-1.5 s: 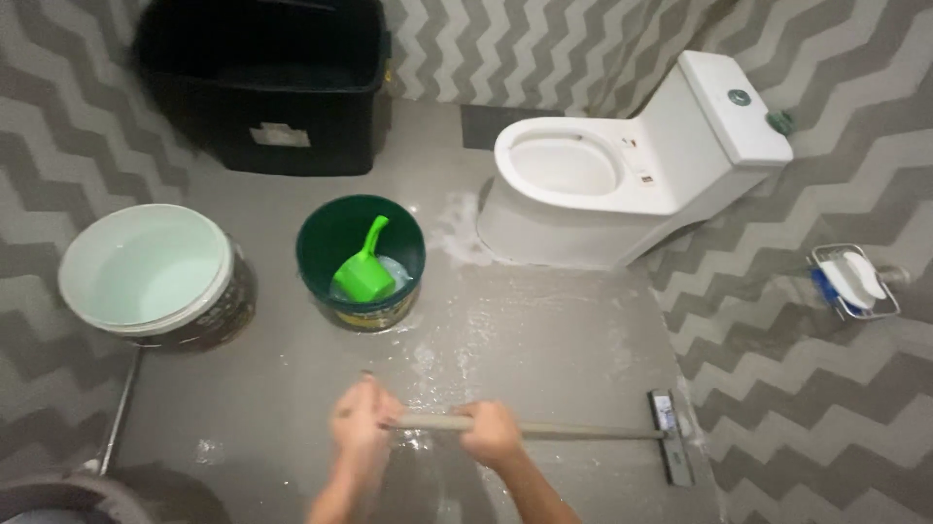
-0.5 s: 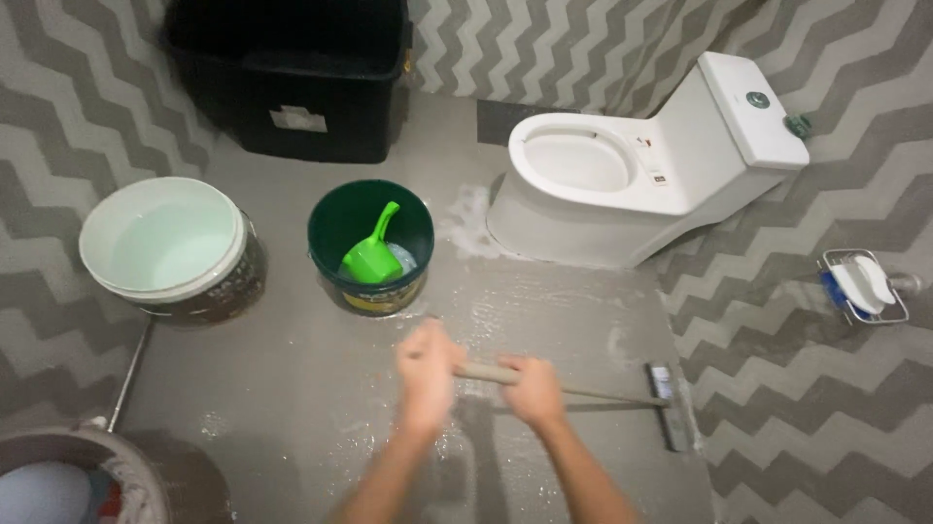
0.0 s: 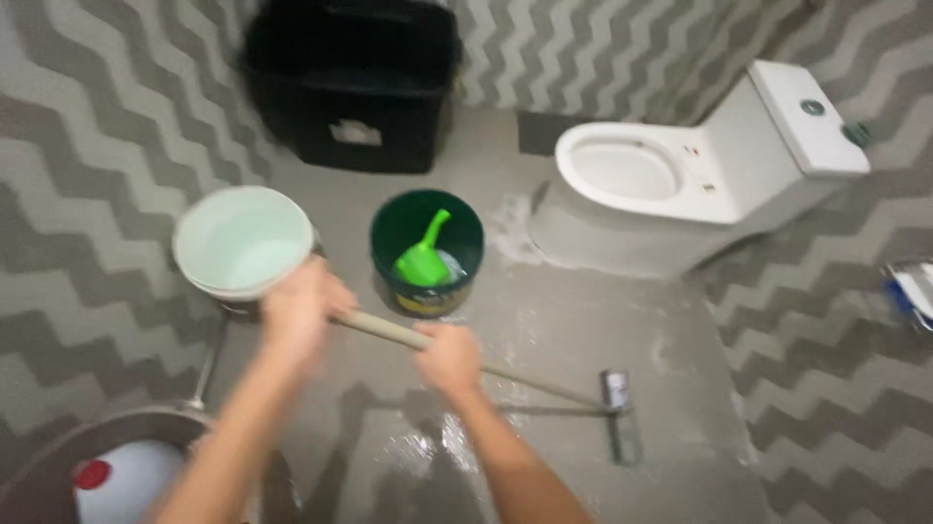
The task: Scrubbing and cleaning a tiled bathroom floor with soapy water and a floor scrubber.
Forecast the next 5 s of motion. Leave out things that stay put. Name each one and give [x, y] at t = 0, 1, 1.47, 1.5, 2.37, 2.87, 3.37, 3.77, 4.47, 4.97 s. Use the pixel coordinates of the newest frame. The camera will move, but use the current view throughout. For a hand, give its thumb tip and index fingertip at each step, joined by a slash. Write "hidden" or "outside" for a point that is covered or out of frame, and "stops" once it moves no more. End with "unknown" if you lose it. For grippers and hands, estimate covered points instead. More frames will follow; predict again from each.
long-handled floor scrubber: [496, 371] [617, 419] [377, 331] [375, 331] [568, 427] [350, 353] [588, 401] [536, 401] [501, 361] [599, 483]
left hand: [318, 266]/[332, 290] [478, 344]/[488, 362] [120, 147]/[125, 176] [113, 134]/[116, 168] [409, 329]/[422, 350] [83, 157]/[78, 194] [447, 281]/[450, 309] [361, 302]/[367, 317] [294, 193]/[303, 223] [429, 393]/[432, 423]
right hand: [424, 351]/[414, 329] [545, 404]/[537, 396] [288, 301]/[291, 296] [282, 295]/[286, 293] [485, 400]/[483, 391] [262, 316]/[264, 312] [517, 371]/[511, 365] [454, 381]/[450, 369] [420, 332]/[410, 309] [516, 450]/[507, 440]

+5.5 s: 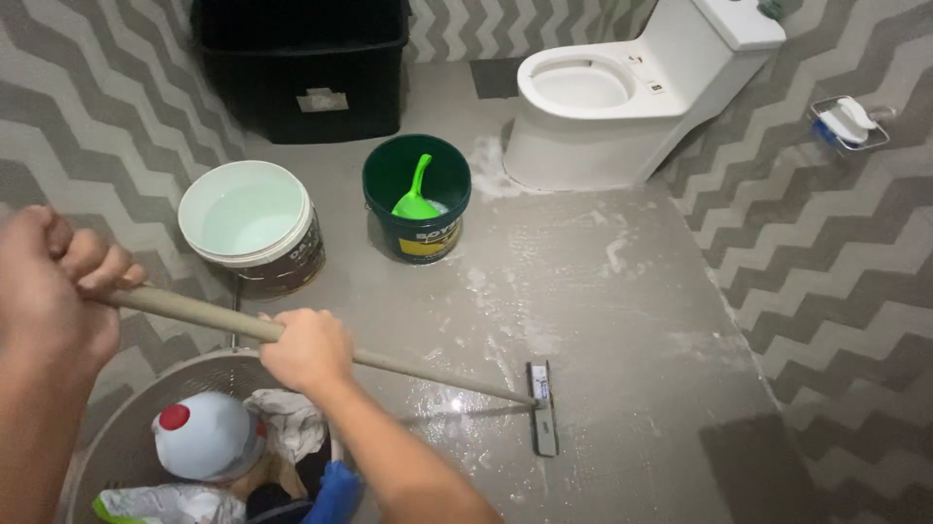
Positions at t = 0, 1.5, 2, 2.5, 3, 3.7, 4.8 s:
long-handled floor scrubber: [372, 360] [533, 410] [671, 399] [435, 412] [650, 403] [486, 405] [559, 439]
left hand: [66, 219]/[86, 256] [290, 324]/[312, 347] [522, 382]/[539, 409] [126, 337]/[146, 369] [474, 356]/[494, 377] [236, 282]/[255, 300] [364, 333]/[375, 351]
right hand: [286, 345]/[272, 319] [440, 394]/[425, 380] [589, 395]/[590, 407] [348, 410]/[342, 395] [566, 394]/[558, 383] [401, 387]/[394, 371] [482, 412]/[481, 410]

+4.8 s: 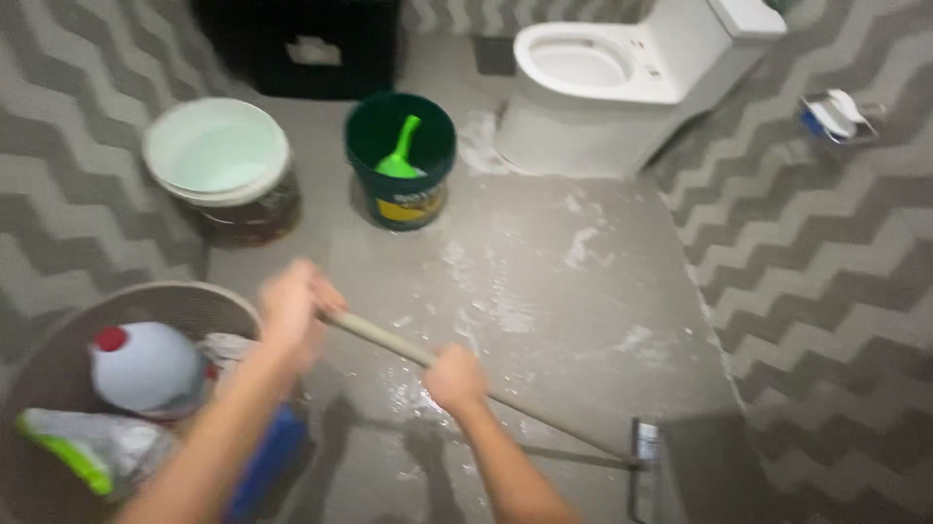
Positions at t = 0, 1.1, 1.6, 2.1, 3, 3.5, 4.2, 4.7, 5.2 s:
long-handled floor scrubber: [503, 399] [612, 401] [387, 204] [675, 445] [528, 438] outside [561, 465] outside [416, 345]
left hand: [309, 268]/[318, 287] [459, 305]/[472, 325] outside/[253, 22] [535, 317]/[547, 343] [400, 181]/[398, 222] outside [519, 180]/[509, 205] [574, 448]/[571, 476] outside
right hand: [430, 368]/[431, 367] [543, 375]/[541, 371] [387, 223]/[393, 226] [595, 409]/[593, 392] [457, 366]/[458, 353] outside [507, 373]/[509, 367] outside [362, 242]/[371, 251]

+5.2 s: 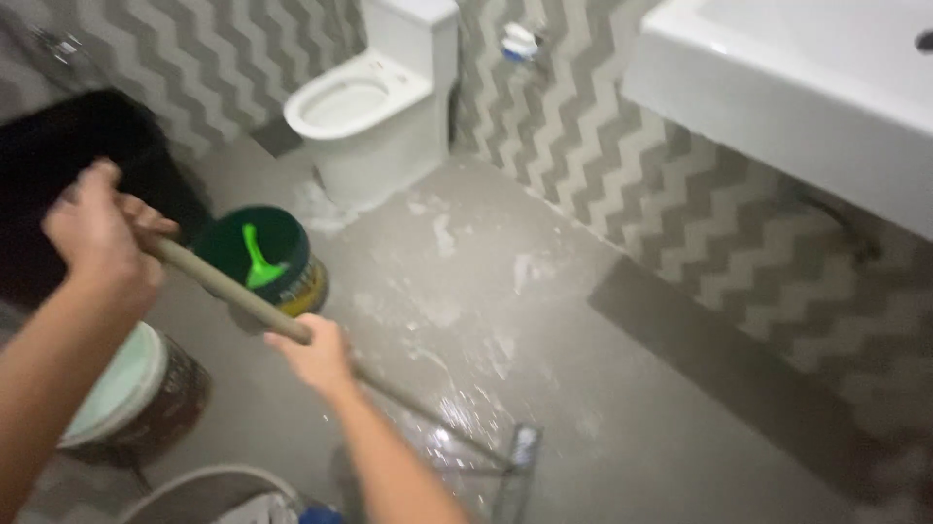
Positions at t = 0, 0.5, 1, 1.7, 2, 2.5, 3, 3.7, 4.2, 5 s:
long-handled floor scrubber: [367, 378] [492, 411] [652, 500] [358, 347] [442, 367] [676, 452] [783, 499] [412, 241] [490, 301] [860, 512]
left hand: [121, 183]/[127, 204] [308, 234]/[306, 246] [496, 364]/[503, 381] [114, 314]/[148, 335] [466, 428]/[473, 386] outside/[828, 499] outside [461, 282]/[462, 274] [569, 356]/[562, 344] outside
right hand: [277, 343]/[289, 345] [422, 376]/[429, 374] [580, 469]/[580, 464] [314, 352]/[325, 327] [472, 374]/[452, 350] outside/[831, 522] outside [474, 282]/[463, 271] [619, 356]/[583, 335] outside

